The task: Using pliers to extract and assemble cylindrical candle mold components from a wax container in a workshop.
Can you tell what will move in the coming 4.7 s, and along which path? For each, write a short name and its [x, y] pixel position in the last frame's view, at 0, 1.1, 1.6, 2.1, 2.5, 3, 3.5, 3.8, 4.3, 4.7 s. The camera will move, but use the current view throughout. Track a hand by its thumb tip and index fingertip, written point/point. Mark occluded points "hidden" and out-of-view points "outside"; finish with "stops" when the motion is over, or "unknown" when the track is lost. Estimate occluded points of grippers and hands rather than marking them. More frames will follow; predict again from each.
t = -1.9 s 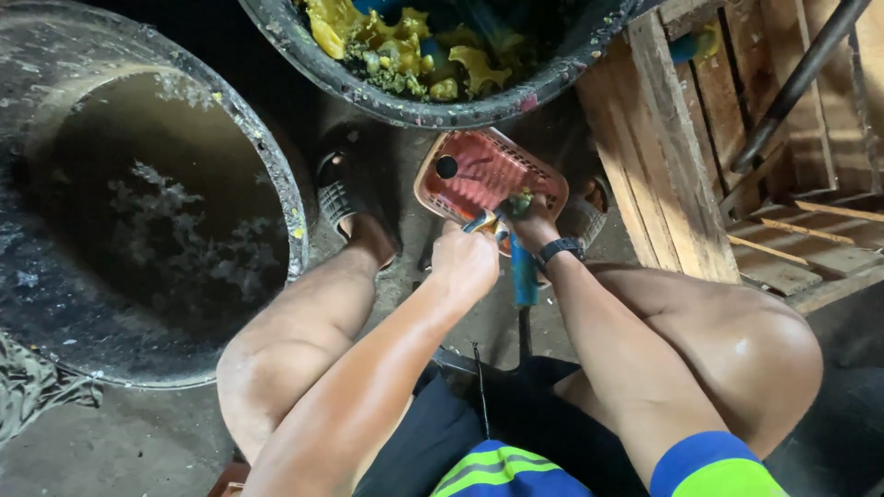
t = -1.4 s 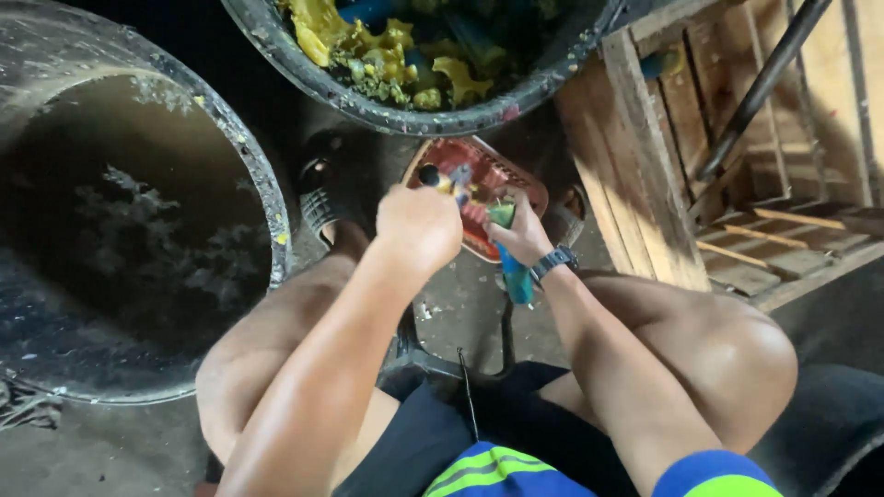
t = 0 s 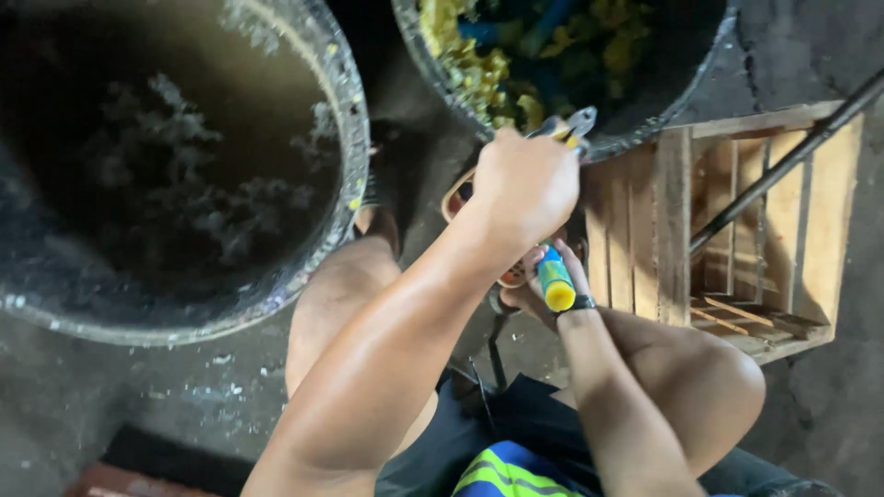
pliers with yellow and black handles: [564, 134] [785, 37] outside [655, 21] [667, 0] [679, 20] [658, 42] [646, 37] [621, 46] [607, 57]
blue tube candle mold: [554, 277] [697, 215] hidden hidden hidden hidden hidden hidden [672, 184] [672, 184]
blue tube candle mold: hidden hidden hidden hidden [635, 50] [684, 41] [695, 25] [684, 14] [707, 48] [702, 58]
round mold cap with yellow wax: hidden hidden hidden hidden [669, 46] [730, 4] outside outside outside [653, 17]
left hand: [569, 173]/[554, 181] [789, 104]/[749, 104] [657, 26]/[641, 45] [664, 73]/[634, 35] [679, 62]/[639, 55] [660, 107]/[636, 71] [634, 117]/[623, 81] [618, 123]/[614, 80] [599, 134]/[588, 92] [587, 134]/[579, 97]
right hand: [557, 234]/[550, 246] [745, 205]/[741, 201] [770, 167]/[784, 158] [580, 80]/[594, 79] [636, 63]/[682, 35] [685, 19]/outside [680, 8]/outside [660, 21]/outside [652, 43]/outside [648, 56]/outside

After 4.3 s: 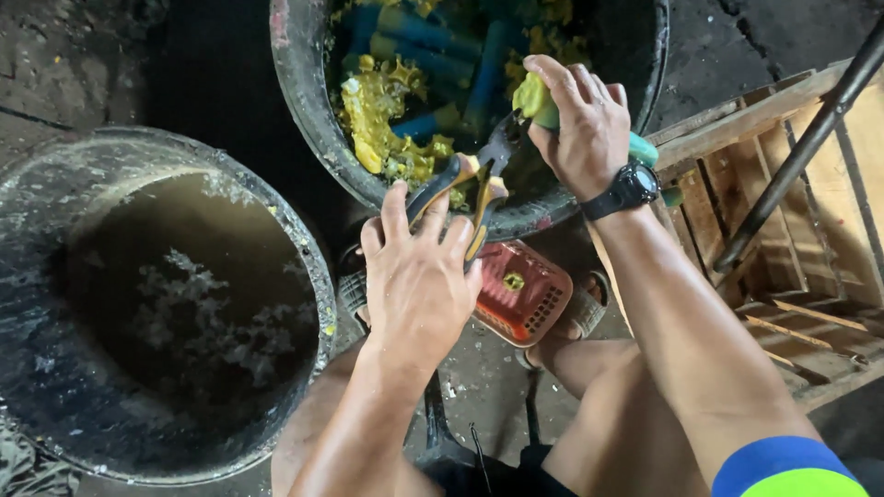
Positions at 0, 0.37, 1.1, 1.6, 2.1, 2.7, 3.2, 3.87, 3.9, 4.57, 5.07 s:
pliers with yellow and black handles: [478, 175] [472, 186] [510, 319] [492, 320] [480, 319] [495, 329] [475, 305] [514, 241] [515, 240] [507, 249] [512, 242]
blue tube candle mold: [591, 127] [587, 139] [646, 221] [534, 357] [529, 372] [533, 368] [538, 365] [759, 301] [761, 298] [531, 383] [741, 277]
round mold cap with yellow wax: [530, 94] [527, 112] [661, 113] hidden hidden [509, 308] [501, 289] [510, 310] stops
left hand: [484, 264]/[460, 226] [475, 263]/[457, 230] [506, 376]/[490, 359] [486, 350]/[478, 344] [488, 342]/[477, 345] [503, 348]/[492, 353] [486, 316]/[473, 327] [524, 290]/[483, 278] [525, 289]/[484, 278] [512, 297]/[486, 281] [516, 296]/[486, 284]
right hand: [540, 131]/[534, 62] [541, 143]/[520, 86] [617, 151]/[637, 124] [510, 305]/[529, 285] [494, 310]/[507, 286] [503, 328]/[504, 301] [504, 320]/[531, 285] [778, 248]/[783, 217] [774, 252]/[772, 216] [509, 327]/[521, 319] [828, 237]/[765, 232]

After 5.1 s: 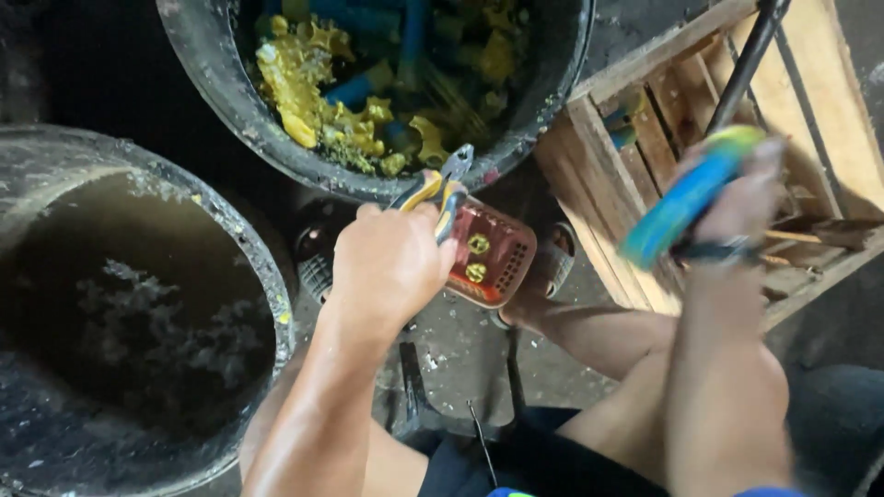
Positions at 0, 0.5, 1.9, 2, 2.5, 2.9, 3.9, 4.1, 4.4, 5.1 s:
pliers with yellow and black handles: [442, 189] [416, 184] [388, 133] [406, 125] [422, 113] [405, 50] [418, 108] [416, 114] [413, 141] [431, 257]
blue tube candle mold: [687, 197] [654, 162] hidden hidden [640, 180] stops
blue tube candle mold: hidden hidden [474, 64] [482, 63] [493, 71] [486, 80] [504, 42] [551, 58] [547, 81] [515, 276]
round mold cap with yellow wax: hidden hidden [514, 23] [528, 27] [512, 2] outside [494, 7] [488, 21] [476, 63] [471, 232]
left hand: [453, 246]/[423, 239] [435, 237]/[401, 231] [414, 209]/[385, 200] [423, 209]/[396, 195] [433, 210]/[405, 178] [441, 180]/[422, 148] [426, 196]/[396, 174] [427, 207]/[396, 178] [423, 217]/[400, 193] [426, 280]/[421, 283]
right hand: [766, 142]/[706, 147] [653, 167]/[682, 144] [493, 51]/[524, 4] [503, 54]/[535, 7] [493, 32]/outside outside [502, 55]/outside [499, 62]/outside [496, 90]/[463, 40] [471, 255]/[468, 222]

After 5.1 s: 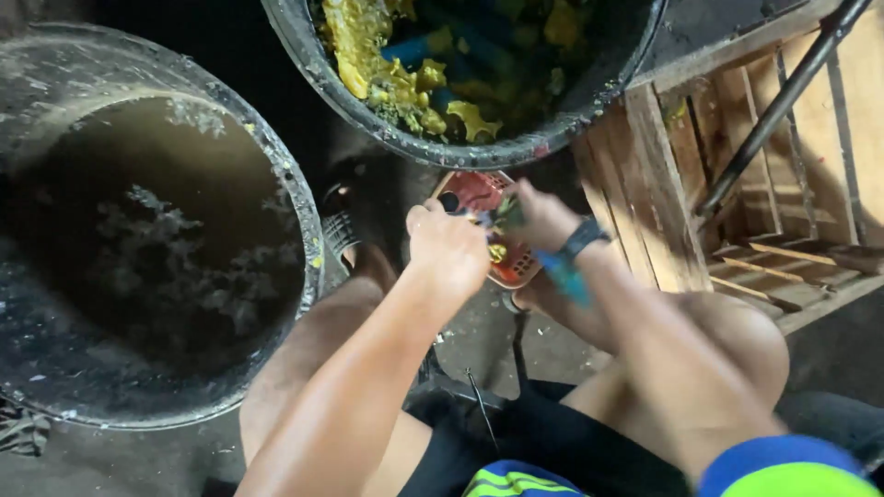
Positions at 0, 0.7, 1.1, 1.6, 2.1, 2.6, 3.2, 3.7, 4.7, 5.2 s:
pliers with yellow and black handles: [481, 221] [489, 239] [489, 230] [490, 150] [499, 154] [488, 156] [371, 42] [441, 57] [450, 39] outside
blue tube candle mold: [547, 258] [523, 303] [532, 298] [660, 238] [750, 159] hidden hidden hidden hidden hidden
blue tube candle mold: hidden hidden hidden hidden hidden hidden hidden hidden [440, 84] [573, 43]
round mold cap with yellow wax: [507, 210] hidden hidden [480, 229] stops
left hand: [474, 242]/[464, 246] [491, 259]/[481, 263] [487, 247]/[476, 253] [495, 205]/[465, 198] [507, 202]/[471, 201] [495, 205]/[464, 192] [401, 110]/[372, 124] [463, 132]/[433, 131] [475, 124]/[437, 118] [507, 84]/[476, 86]
right hand: [506, 232]/[508, 199] [497, 262]/[509, 249] [500, 257]/[516, 244] [641, 227]/[687, 167] [758, 133]/[799, 112] [721, 158]/[728, 181] [445, 57]/[425, 38] [464, 110]/[470, 78] [464, 90]/[482, 74] [615, 41]/outside

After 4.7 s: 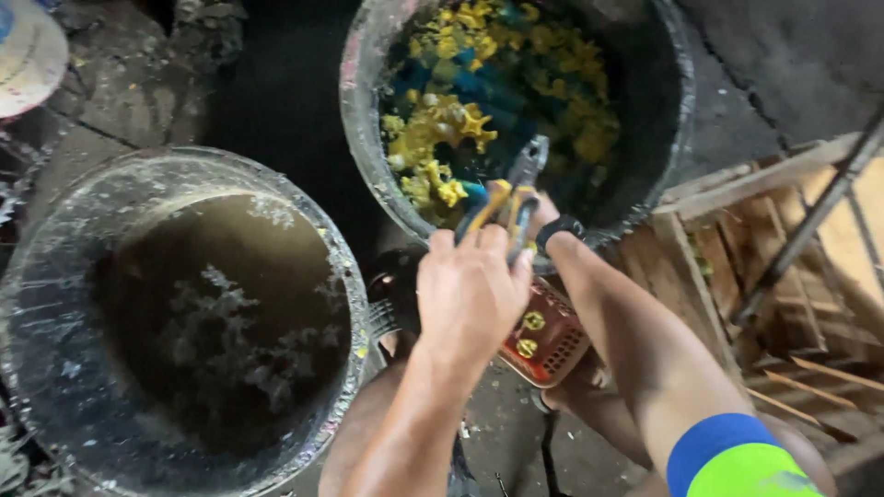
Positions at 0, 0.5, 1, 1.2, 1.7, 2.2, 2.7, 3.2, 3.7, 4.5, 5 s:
pliers with yellow and black handles: [511, 196] [547, 181] [597, 168] [576, 185] [641, 181] [581, 174] [587, 201] [584, 225] [582, 241] [587, 290] [524, 340]
blue tube candle mold: [483, 193] [607, 193] [622, 183] [626, 188] [665, 211] [675, 217] [666, 194] [684, 189] [667, 216] [665, 242] [617, 347]
round mold cap with yellow wax: hidden [709, 182] [723, 138] [744, 123] [789, 136] [811, 154] [781, 156] [757, 159] [670, 184] [629, 228] [596, 301]
left hand: [529, 262]/[495, 254] [563, 249]/[534, 240] [612, 252]/[599, 234] [582, 251]/[564, 236] [636, 252]/[624, 236] [606, 246]/[599, 220] [576, 268]/[566, 250] [569, 297]/[554, 269] [567, 315]/[551, 284] [594, 365]/[569, 341] [522, 375]/[514, 382]
right hand: [505, 200]/[522, 187] [648, 196]/[682, 145] [656, 156]/[683, 118] [702, 145]/[686, 118] [774, 154]/[680, 119] [748, 192]/[687, 132] [670, 199]/[699, 129] [648, 180]/[705, 137] [644, 202]/[636, 164] [634, 222]/[631, 198] [574, 301]/[589, 275]

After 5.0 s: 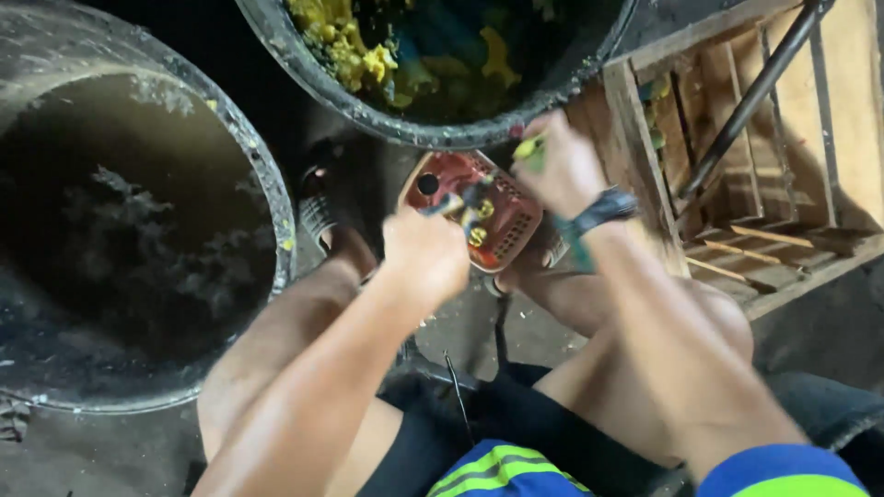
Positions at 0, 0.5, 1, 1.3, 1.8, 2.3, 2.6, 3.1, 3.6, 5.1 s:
pliers with yellow and black handles: [456, 206] [465, 235] [471, 243] [455, 219] [459, 146] [455, 146] [423, 140] [410, 160] [394, 185] [477, 14]
blue tube candle mold: [561, 214] [493, 281] [497, 286] [497, 290] [553, 238] [717, 123] [659, 95] stops
round mold cap with yellow wax: [529, 149] hidden hidden hidden hidden hidden [465, 171] stops
left hand: [454, 242]/[447, 251] [457, 262]/[444, 263] [469, 274]/[462, 280] [456, 249]/[451, 259] [456, 203]/[431, 195] [441, 195]/[431, 199] [410, 189]/[398, 197] [415, 205]/[407, 207] [407, 229]/[399, 237] [484, 112]/[460, 75]
right hand: [515, 166]/[531, 134] [476, 237]/[492, 231] [479, 254]/[501, 227] [458, 244]/[476, 215] [535, 221]/[553, 178] [810, 103]/[778, 119] [742, 52]/[756, 42] [402, 89]/[424, 77] [394, 89]/[418, 89] outside

